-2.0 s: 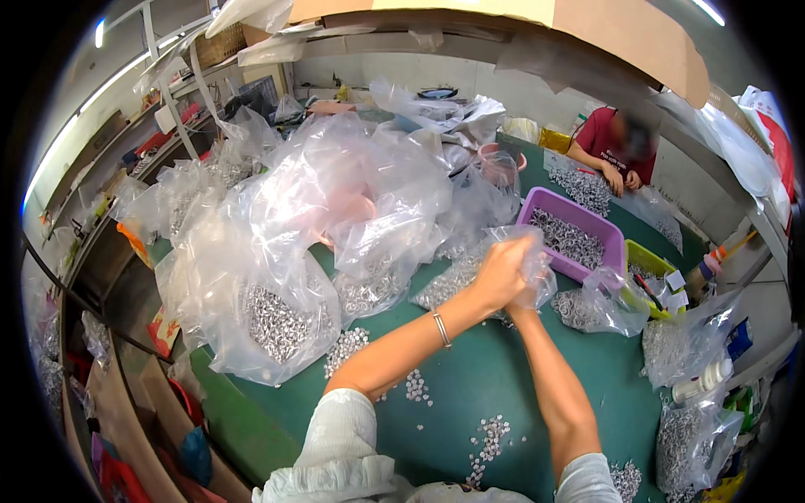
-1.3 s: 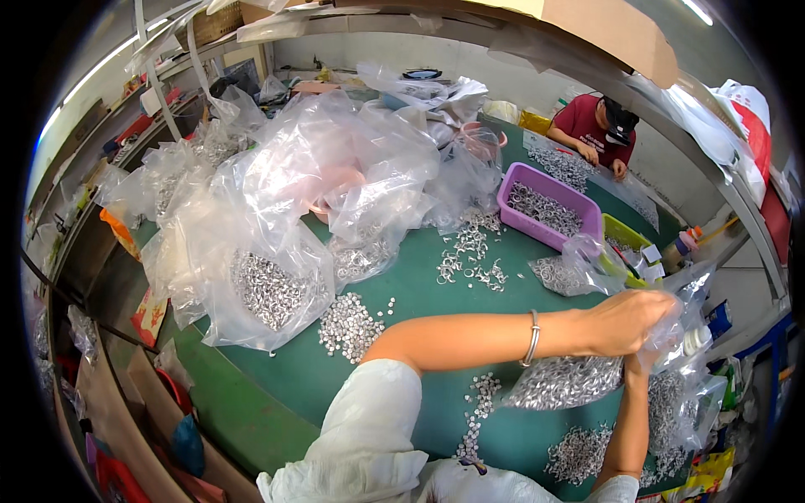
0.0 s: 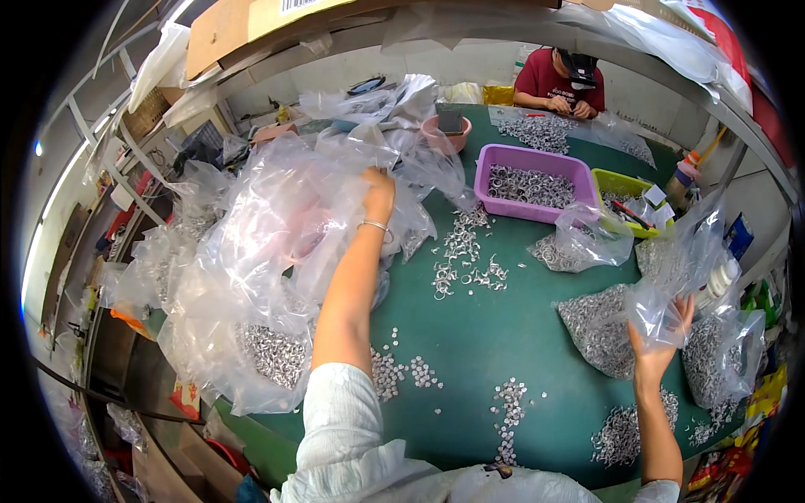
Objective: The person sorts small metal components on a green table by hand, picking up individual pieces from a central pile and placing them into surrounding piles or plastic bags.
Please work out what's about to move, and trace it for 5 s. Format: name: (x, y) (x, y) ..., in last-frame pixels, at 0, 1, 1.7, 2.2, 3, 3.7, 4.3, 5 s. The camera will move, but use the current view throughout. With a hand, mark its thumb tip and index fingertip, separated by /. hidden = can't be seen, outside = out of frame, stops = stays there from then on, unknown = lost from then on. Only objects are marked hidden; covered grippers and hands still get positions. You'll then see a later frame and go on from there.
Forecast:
pile of silver metal rings: (467, 255) (467, 255) (466, 272) (481, 274) (483, 273) (467, 281) (472, 291) (481, 316)
crumpled clear plastic bag: (421, 167) (407, 164) (421, 169) (442, 166) stops
loose clear bag with a few metal parts: (405, 224) (405, 224) (405, 224) (405, 224) (423, 211) (411, 215) (415, 226) (415, 226)
left hand: (387, 171)/(373, 167) (405, 174)/(405, 160) (435, 206)/(444, 186) (458, 264)/(450, 244) (456, 236)/(435, 222) (410, 216)/(406, 213) (454, 263)/(459, 250) (467, 285)/(467, 267)
right hand: (632, 322)/(690, 295) (514, 331)/(514, 307) (458, 226)/(460, 215) (479, 223)/(476, 204) (487, 232)/(492, 219) (461, 270)/(454, 258) (481, 279)/(477, 268) (503, 291)/(495, 281)

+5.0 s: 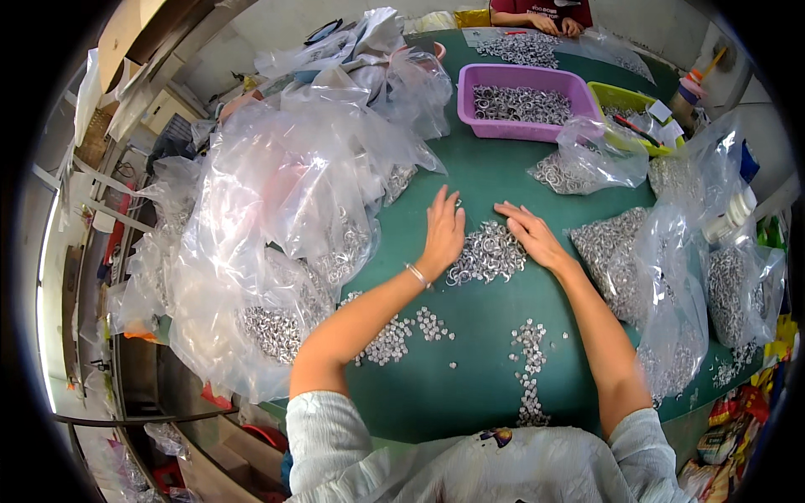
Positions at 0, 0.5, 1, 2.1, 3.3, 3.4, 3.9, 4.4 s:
clear plastic bag full of metal rings: (633, 267) (633, 267) (633, 267) (633, 267) (633, 267) (633, 267) (630, 265) (599, 238)
pile of silver metal rings: (487, 253) (503, 264) (503, 264) (503, 264) (515, 314) (513, 312) (529, 329) (531, 342)
small pile of silver discs: (530, 367) (530, 367) (532, 396) (441, 344) (411, 364) stops
left hand: (466, 219)/(464, 200) (491, 275)/(499, 251) (529, 378)/(537, 347) (451, 364)/(433, 336) (504, 293)/(498, 269) (495, 270)/(486, 246) (528, 321)/(536, 303) (529, 329)/(526, 293)
right hand: (506, 222)/(496, 212) (561, 296)/(552, 281) (548, 381)/(543, 355) (442, 361)/(446, 331) (533, 307)/(531, 286) (572, 322)/(594, 305) (635, 270)/(639, 256) (585, 241)/(595, 224)

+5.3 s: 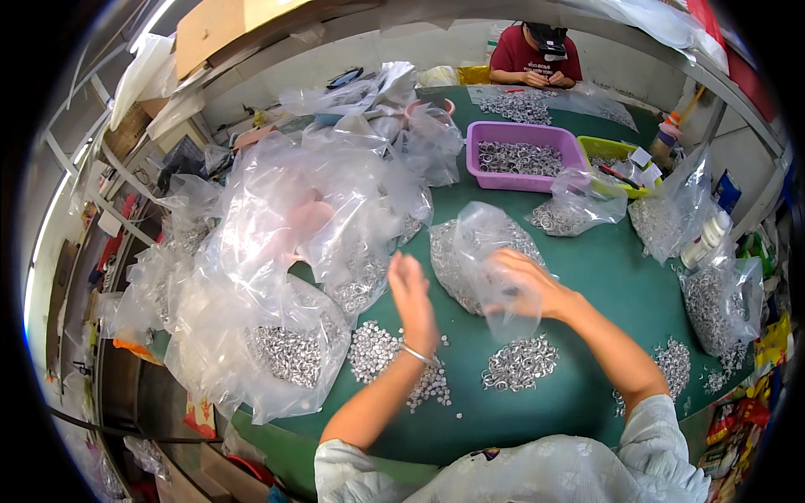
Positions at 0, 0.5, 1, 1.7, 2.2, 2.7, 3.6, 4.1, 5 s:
clear plastic bag full of metal rings: (485, 262) (479, 266) (487, 272) (485, 262) (488, 235) (505, 245) stops
pile of silver metal rings: (519, 362) (519, 362) (519, 362) (519, 362) (519, 362) (519, 362) (519, 362) (529, 358) (540, 352)
left hand: (419, 264)/(408, 255) (419, 234)/(419, 224) (470, 312)/(488, 295) (448, 276)/(444, 237) (471, 255)/(484, 232) (616, 329)/(608, 298) (549, 397)/(550, 381) (514, 382)/(523, 352) (521, 365)/(526, 352)
right hand: (496, 294)/(486, 268) (471, 329)/(482, 290) (509, 337)/(507, 312) (525, 289)/(520, 259) (526, 267)/(517, 250) (643, 252)/(627, 249) (603, 329)/(605, 317) (613, 286)/(612, 282) (578, 356)/(573, 354)

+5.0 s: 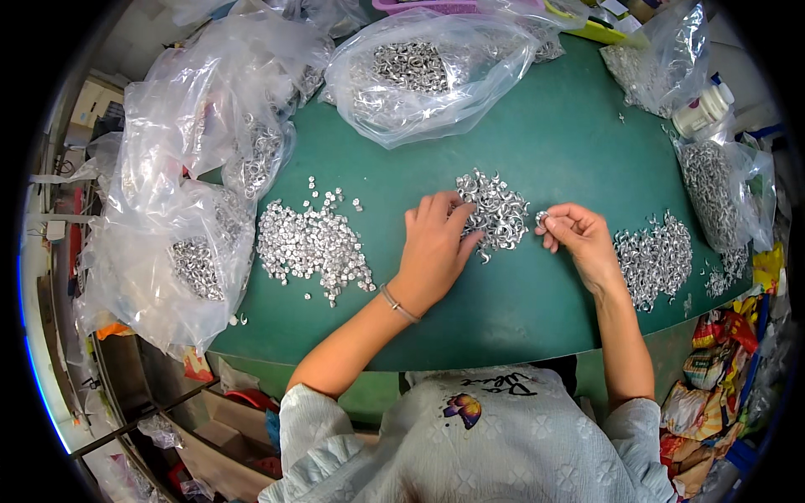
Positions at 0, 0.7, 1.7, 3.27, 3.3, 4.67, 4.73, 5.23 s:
silver metal ring: hidden (431, 234) (487, 275) (449, 281) stops
few silver metal rings: (542, 219) hidden (533, 253) (546, 235) (545, 239) (491, 243) (482, 246) (524, 252)
left hand: (469, 232)/(473, 214) (425, 237)/(431, 225) (491, 278)/(498, 257) (445, 230)/(453, 232) (445, 232)/(454, 234) (427, 257)/(443, 247) (421, 260)/(437, 246) (441, 267)/(434, 260)
right hand: (548, 221)/(542, 218) (499, 242)/(505, 230) (526, 253)/(519, 244) (539, 211)/(533, 221) (534, 214)/(526, 222) (494, 242)/(497, 234) (481, 249)/(488, 240) (528, 227)/(521, 240)

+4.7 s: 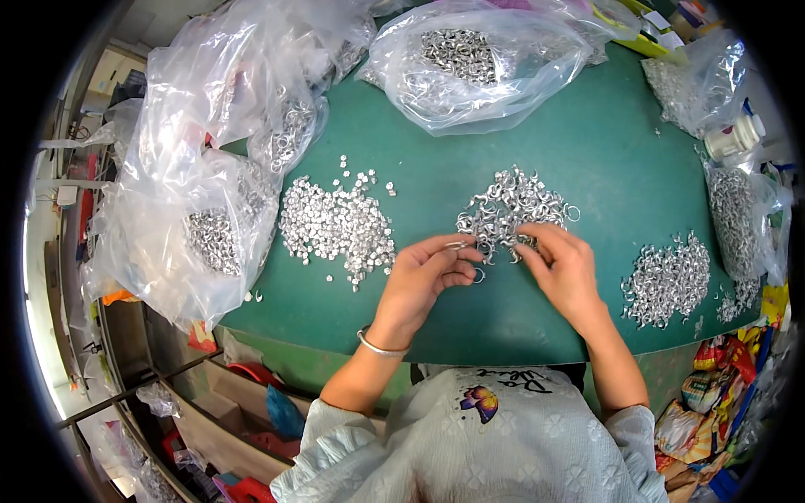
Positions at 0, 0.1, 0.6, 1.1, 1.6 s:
few silver metal rings: (523, 241) (514, 243) (556, 255) (568, 240) (488, 341)
left hand: (458, 249)/(475, 240) (452, 252)/(468, 238) (470, 260)/(463, 252) (470, 241)/(466, 236) (487, 299)/(507, 304)
right hand: (526, 241)/(530, 232) (513, 246)/(520, 238) (563, 230)/(555, 242) (549, 228)/(540, 233) (494, 325)/(489, 317)

